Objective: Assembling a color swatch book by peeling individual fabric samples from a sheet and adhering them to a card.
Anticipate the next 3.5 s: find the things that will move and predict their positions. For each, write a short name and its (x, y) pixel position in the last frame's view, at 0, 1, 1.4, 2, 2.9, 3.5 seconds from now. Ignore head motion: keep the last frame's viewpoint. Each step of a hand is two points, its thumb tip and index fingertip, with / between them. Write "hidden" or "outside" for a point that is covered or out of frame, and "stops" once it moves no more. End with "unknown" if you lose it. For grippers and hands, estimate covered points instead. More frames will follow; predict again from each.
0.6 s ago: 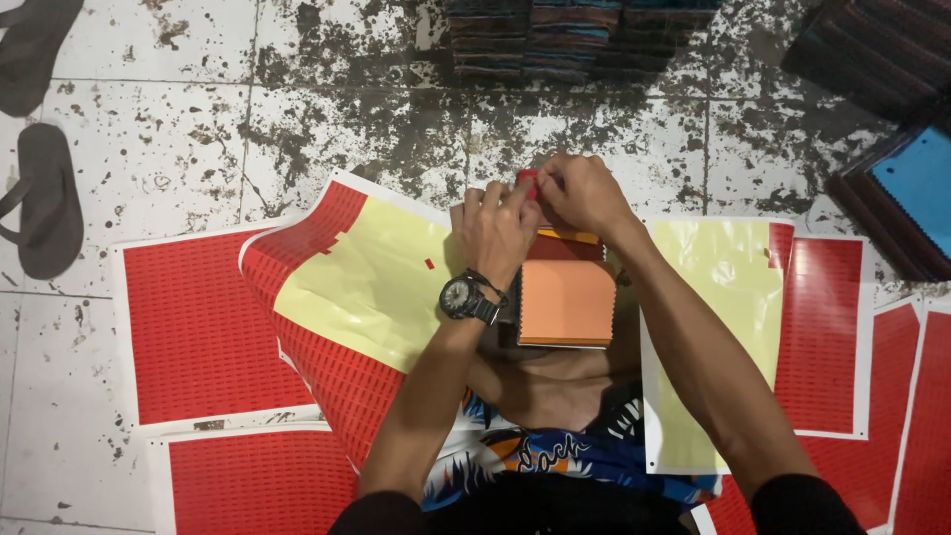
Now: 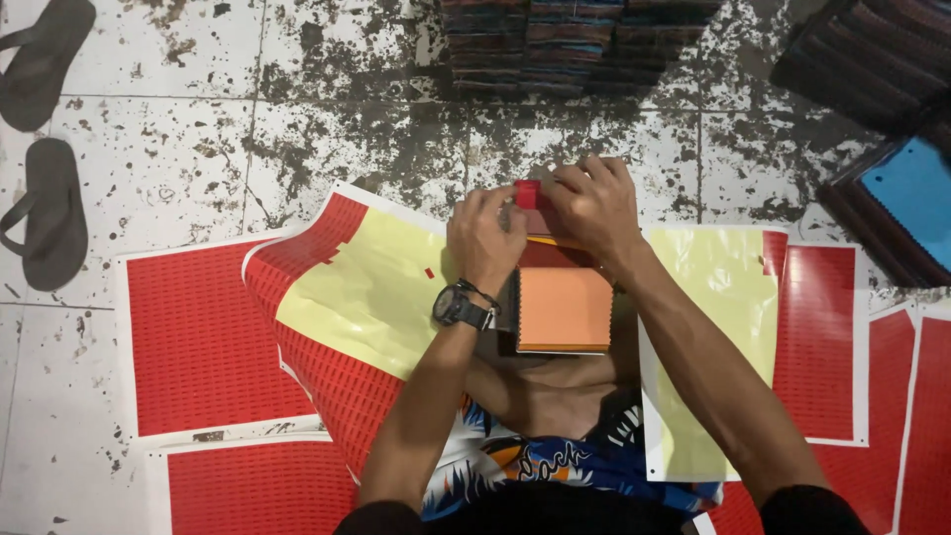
left hand: (513, 212)/(514, 192) (527, 203)/(526, 199) (528, 214)/(523, 201) (524, 216)/(522, 189) (512, 213)/(530, 209) (502, 195)/(537, 200)
right hand: (550, 192)/(553, 192) (545, 199)/(545, 198) (537, 191)/(541, 194) (552, 184)/(553, 181) (575, 253)/(551, 209) (581, 241)/(571, 220)

